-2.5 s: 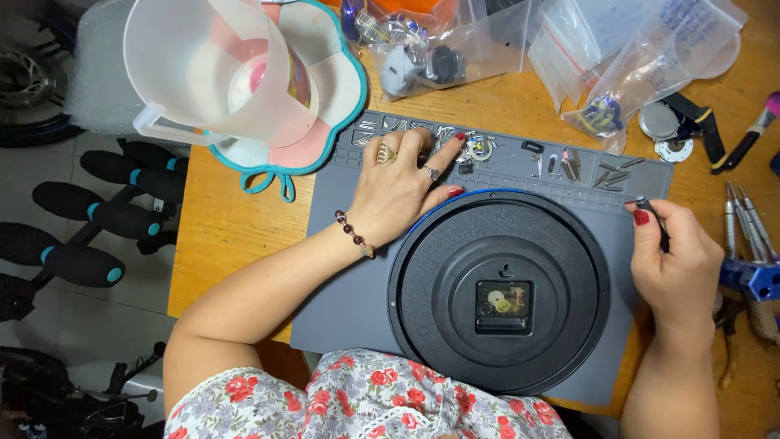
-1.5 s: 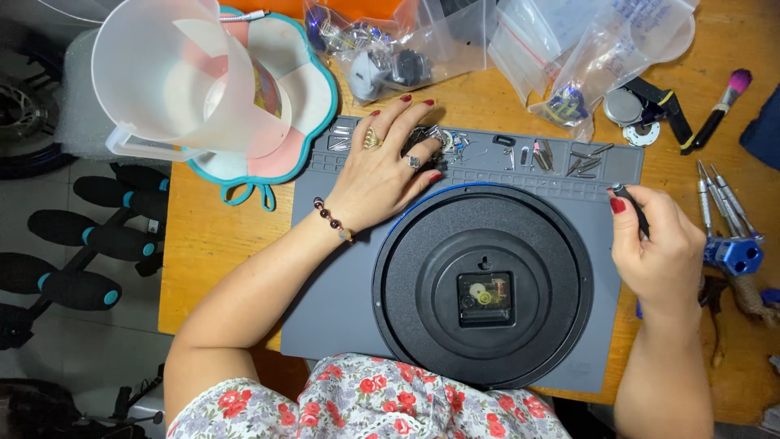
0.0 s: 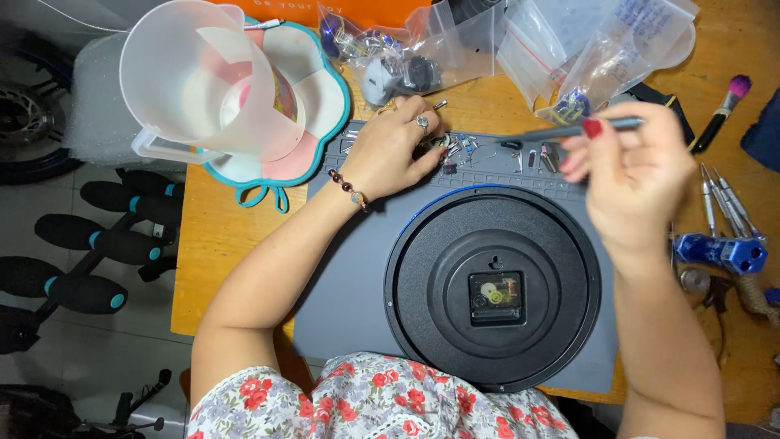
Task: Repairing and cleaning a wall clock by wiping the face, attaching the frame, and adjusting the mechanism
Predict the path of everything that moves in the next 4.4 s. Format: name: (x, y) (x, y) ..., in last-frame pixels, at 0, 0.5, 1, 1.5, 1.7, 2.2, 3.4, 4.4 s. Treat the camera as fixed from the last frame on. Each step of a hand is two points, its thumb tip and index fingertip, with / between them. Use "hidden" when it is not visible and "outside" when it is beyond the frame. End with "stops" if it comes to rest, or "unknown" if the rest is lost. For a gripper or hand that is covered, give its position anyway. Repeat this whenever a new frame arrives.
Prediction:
grey precision screwdriver: (570, 130) (505, 125) (537, 122) (603, 189) (683, 227) (640, 234) (638, 235) (606, 230)
tiny silver screw: hidden hidden hidden (504, 194) (573, 221) (548, 235) (547, 235) (521, 236)
left hand: (446, 150)/(435, 134) (432, 138)/(425, 137) (428, 145)/(433, 136) (479, 203)/(487, 210) (499, 233)/(504, 236) (448, 217)/(457, 202) (487, 223)/(494, 221) (473, 208)/(486, 195)
right hand: (605, 120)/(600, 122) (538, 111)/(537, 108) (575, 104)/(579, 103) (664, 181)/(665, 179) (764, 224)/(740, 227) (699, 228)/(686, 230) (691, 228)/(689, 232) (642, 223)/(641, 220)

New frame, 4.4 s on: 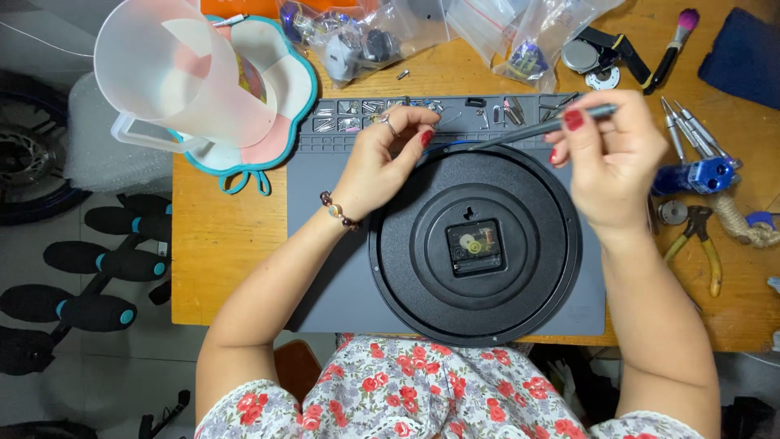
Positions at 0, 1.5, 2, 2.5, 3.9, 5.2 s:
grey precision screwdriver: (544, 128) (461, 126) (458, 125) (461, 119) (470, 119) (461, 134)
tiny silver screw: (470, 150) hidden hidden hidden hidden (433, 158)
left hand: (427, 135)/(437, 121) (421, 158)/(450, 124) (453, 151)/(463, 131) (452, 150)/(463, 129) (453, 151)/(459, 140) (427, 121)/(449, 95)
right hand: (572, 111)/(573, 112) (471, 104)/(482, 108) (452, 127)/(447, 93) (446, 116)/(452, 105) (462, 128)/(473, 110) (474, 132)/(467, 114)

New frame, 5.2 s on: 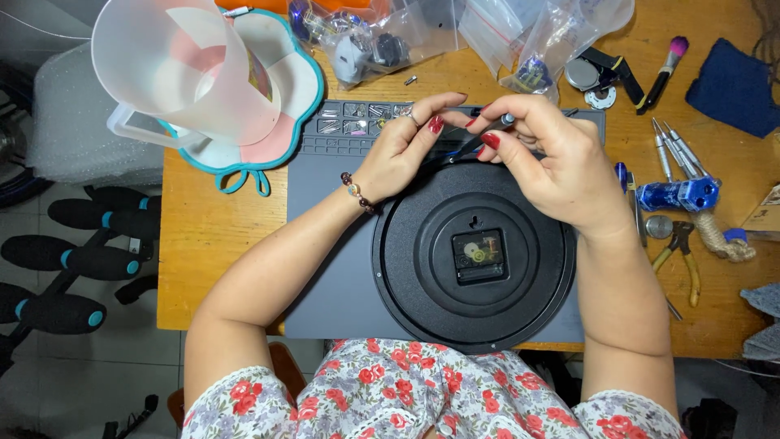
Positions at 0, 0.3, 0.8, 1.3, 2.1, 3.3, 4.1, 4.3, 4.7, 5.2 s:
grey precision screwdriver: (480, 138) (574, 143) (680, 242) (661, 232) (621, 226) (659, 235) (664, 233) (664, 243) (666, 234) (660, 220)
tiny silver screw: (450, 160) (512, 165) (612, 238) (601, 229) hidden hidden hidden hidden hidden hidden
left hand: (442, 123)/(463, 98) (446, 125)/(466, 103) (463, 138)/(480, 129) (463, 140)/(480, 134) (594, 210)/(611, 191) (619, 237)/(605, 231) (627, 239)/(602, 232) (624, 244)/(610, 238) (621, 235)/(613, 226) (625, 226)/(617, 218)
right hand: (493, 137)/(488, 118) (592, 141)/(605, 116) (701, 242)/(718, 234) (680, 231)/(688, 223) (618, 203)/(658, 231) (645, 236)/(674, 231) (649, 234)/(687, 231) (656, 245)/(657, 234) (649, 234)/(655, 228) (643, 215)/(663, 215)

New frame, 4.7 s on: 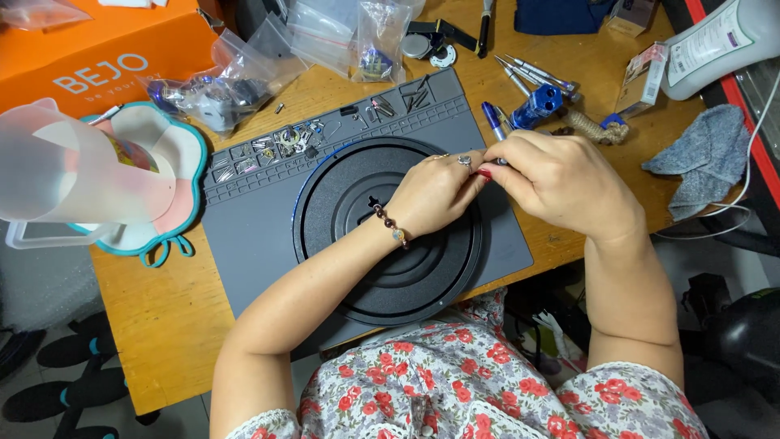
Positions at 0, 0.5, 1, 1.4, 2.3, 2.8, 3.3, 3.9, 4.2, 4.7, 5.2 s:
grey precision screwdriver: (497, 162) (490, 154) (492, 155) (490, 160) (500, 165) (494, 162) (511, 154) (408, 118) (394, 124) (553, 63) (595, 138)
left hand: (483, 178)/(478, 173) (480, 169)/(475, 165) (481, 174)/(479, 163) (480, 173)/(479, 163) (480, 179)/(487, 167) (473, 176)/(485, 163) (431, 191)/(483, 194) (322, 128)/(331, 123) (347, 145)/(348, 130) (340, 142)/(347, 133) (342, 137)/(351, 129)
right hand: (485, 168)/(489, 161) (475, 155)/(491, 148) (475, 156)/(509, 154) (481, 161)/(506, 160) (483, 170)/(487, 146) (498, 168)/(497, 153) (500, 141)/(533, 155) (432, 107)/(428, 107) (419, 104)/(416, 106) (587, 107)/(588, 90) (621, 166)/(622, 152)

